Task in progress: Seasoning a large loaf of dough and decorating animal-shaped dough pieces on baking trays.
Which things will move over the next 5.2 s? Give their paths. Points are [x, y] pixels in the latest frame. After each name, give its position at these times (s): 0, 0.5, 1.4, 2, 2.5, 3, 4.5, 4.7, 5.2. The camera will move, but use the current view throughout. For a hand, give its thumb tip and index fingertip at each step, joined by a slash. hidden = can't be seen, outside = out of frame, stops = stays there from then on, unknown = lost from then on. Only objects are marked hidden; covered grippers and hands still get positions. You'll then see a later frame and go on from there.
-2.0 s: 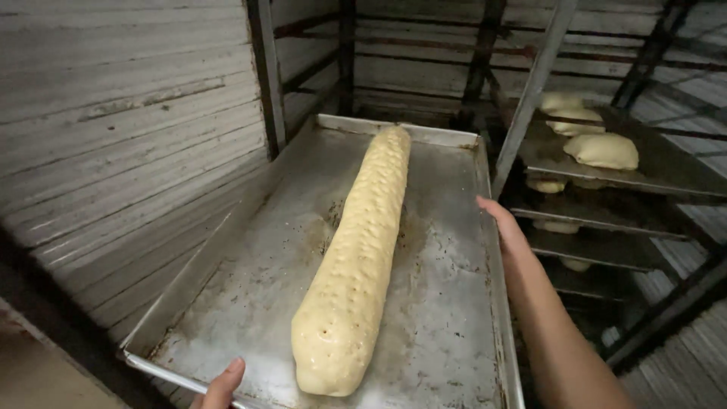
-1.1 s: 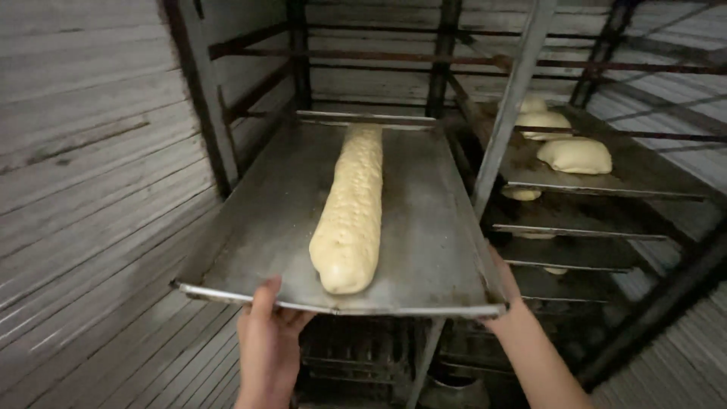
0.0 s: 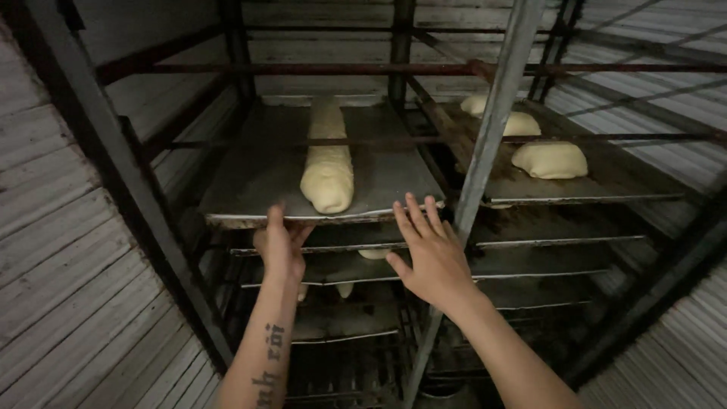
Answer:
baking tray with long dough loaf: [327, 153] [351, 159] [291, 255] [291, 255] [291, 255] [291, 255] hidden hidden hidden
baking tray with four animal-shaped dough pieces: hidden hidden [290, 57] [238, 54] [222, 64] [231, 82] outside outside hidden
left hand: [280, 198]/[278, 213] [303, 182]/[310, 207] [262, 45]/[273, 65] [212, 30]/[234, 34] [194, 48]/[210, 57] [161, 69]/[188, 82] unknown
right hand: [390, 253]/[398, 202] [404, 249]/[410, 201] [404, 286]/[402, 266] [402, 292]/[397, 277] [415, 288]/[405, 283] [443, 275]/[429, 276] outside outside outside

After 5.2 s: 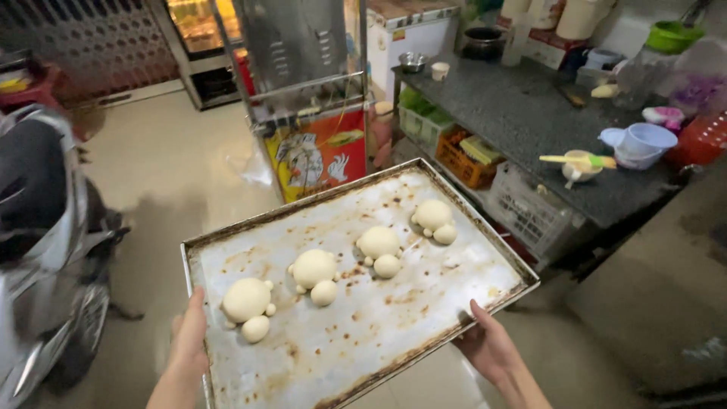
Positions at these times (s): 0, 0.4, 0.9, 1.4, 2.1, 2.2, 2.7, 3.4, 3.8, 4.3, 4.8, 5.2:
baking tray with four animal-shaped dough pieces: [350, 282] [355, 208] [413, 145] [478, 127] [496, 146] [497, 146] [501, 118] stops
wooden toothpick: hidden hidden hidden hidden hidden hidden hidden hidden hidden hidden [446, 65] [472, 73]
wooden toothpick: hidden hidden hidden hidden hidden hidden hidden hidden hidden hidden [443, 57] [468, 64]
left hand: [199, 291]/[208, 304] [242, 190]/[246, 210] [338, 109]/[332, 126] [422, 87]/[416, 96] [460, 105]/[457, 110] [460, 107]/[459, 111] [441, 77]/[443, 78] [406, 80]/[407, 82] [397, 101]/[402, 97] [403, 86]/[406, 83] [444, 57]/[445, 56] [465, 64]/[466, 66]
right hand: [474, 303]/[456, 305] [443, 255]/[432, 259] [468, 208]/[453, 214] [506, 178]/[494, 183] [502, 183]/[486, 185] [500, 182]/[485, 183] [510, 138]/[493, 151] [476, 97]/[466, 108] [463, 93]/[454, 104] [454, 90]/[446, 101] [449, 74]/[446, 78] [477, 80]/[474, 85]

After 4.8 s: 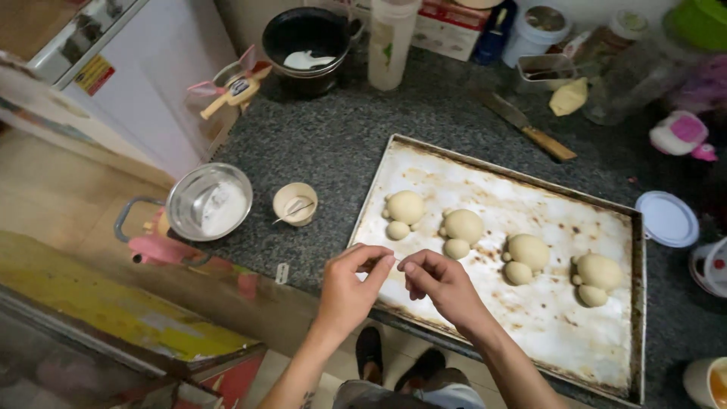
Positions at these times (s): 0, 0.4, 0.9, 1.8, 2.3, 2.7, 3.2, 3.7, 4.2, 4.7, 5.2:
wooden toothpick: [395, 260] [458, 256] [504, 253] [556, 267] [509, 240] [493, 252] [490, 251] [492, 252] [552, 266] [553, 271] [554, 273]
wooden toothpick: [389, 259] [451, 254] [449, 234] [397, 186] [400, 184] hidden hidden hidden hidden hidden hidden
left hand: [391, 260]/[393, 255] [448, 261]/[448, 257] [454, 241]/[454, 241] [396, 186]/[395, 188] [401, 180]/[399, 184] [401, 181]/[398, 185] [402, 184]/[398, 187] [409, 183]/[404, 186] [428, 188]/[418, 193] [422, 193]/[414, 198] [408, 190]/[406, 191]
right hand: [408, 267]/[401, 271] [471, 262]/[465, 266] [494, 245]/[475, 250] [460, 259]/[465, 264] [510, 235]/[504, 249] [492, 244]/[482, 255] [488, 244]/[479, 254] [489, 246]/[478, 255] [493, 250]/[484, 260] stops

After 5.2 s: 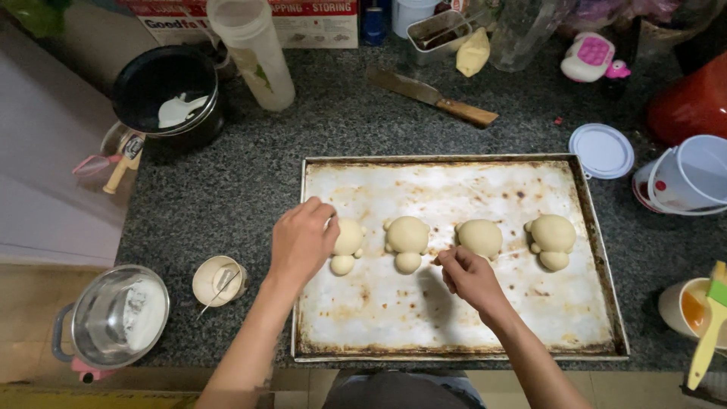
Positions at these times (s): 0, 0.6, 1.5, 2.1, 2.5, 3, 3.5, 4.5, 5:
wooden toothpick: [508, 253] [472, 248] [506, 249] [504, 250] [503, 249] [503, 251] [514, 249] stops
left hand: [332, 222]/[331, 222] [319, 240]/[320, 239] [346, 242]/[343, 248] [339, 240]/[337, 245] [330, 225]/[329, 228] [338, 225]/[335, 227] [392, 211]/[388, 214] [412, 205]/[407, 208] [424, 207]/[417, 212]
right hand: [441, 253]/[436, 265] [425, 250]/[421, 262] [432, 253]/[427, 265] [432, 256]/[430, 269] [432, 254]/[428, 265] [438, 255]/[434, 267] [461, 257]/[456, 268] [483, 256]/[477, 268] [489, 256]/[483, 269]

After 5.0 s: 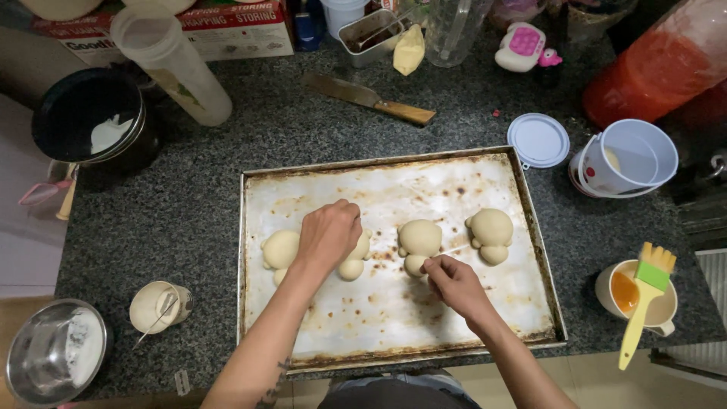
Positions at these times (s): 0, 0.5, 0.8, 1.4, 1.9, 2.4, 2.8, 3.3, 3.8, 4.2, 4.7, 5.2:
wooden toothpick: [453, 250] [453, 252] [449, 253] [447, 254] [450, 253] [451, 252] [449, 255] [443, 257] [436, 260] [469, 249] [460, 248] [457, 247]
wooden toothpick: hidden [336, 229] hidden hidden hidden hidden hidden hidden [418, 272] [455, 258] [401, 224] [402, 219]
left hand: [357, 220]/[352, 226] [344, 228]/[340, 229] [328, 251]/[326, 253] [330, 251]/[327, 255] [342, 252]/[339, 258] [357, 251]/[352, 260] [341, 241]/[338, 244] [338, 237]/[336, 241] [443, 264]/[440, 264] [470, 251]/[469, 250] [404, 217]/[401, 221] [405, 217]/[401, 220]
right hand: [427, 263]/[423, 276] [427, 265]/[424, 278] [418, 268]/[414, 279] [416, 270]/[415, 283] [420, 271]/[417, 283] [424, 271]/[419, 282] [427, 271]/[422, 282] [430, 277]/[424, 289] [450, 266]/[442, 261] [485, 256]/[478, 259] [480, 251]/[473, 257] [480, 250]/[473, 258]

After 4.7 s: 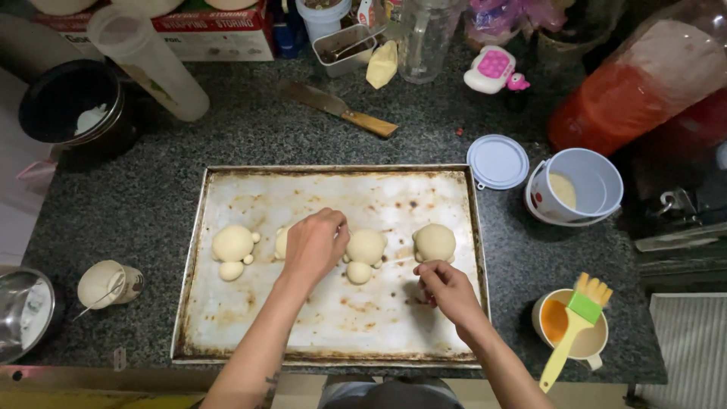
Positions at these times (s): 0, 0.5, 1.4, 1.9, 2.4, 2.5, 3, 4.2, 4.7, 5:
left hand: [343, 226]/[341, 229] [346, 225]/[343, 228] [373, 223]/[367, 227] [378, 228]/[373, 232] [350, 238]/[349, 239] [345, 248]/[345, 248] [349, 250]/[346, 254] [376, 258]/[367, 266] [366, 252]/[360, 257] [354, 235]/[350, 237]

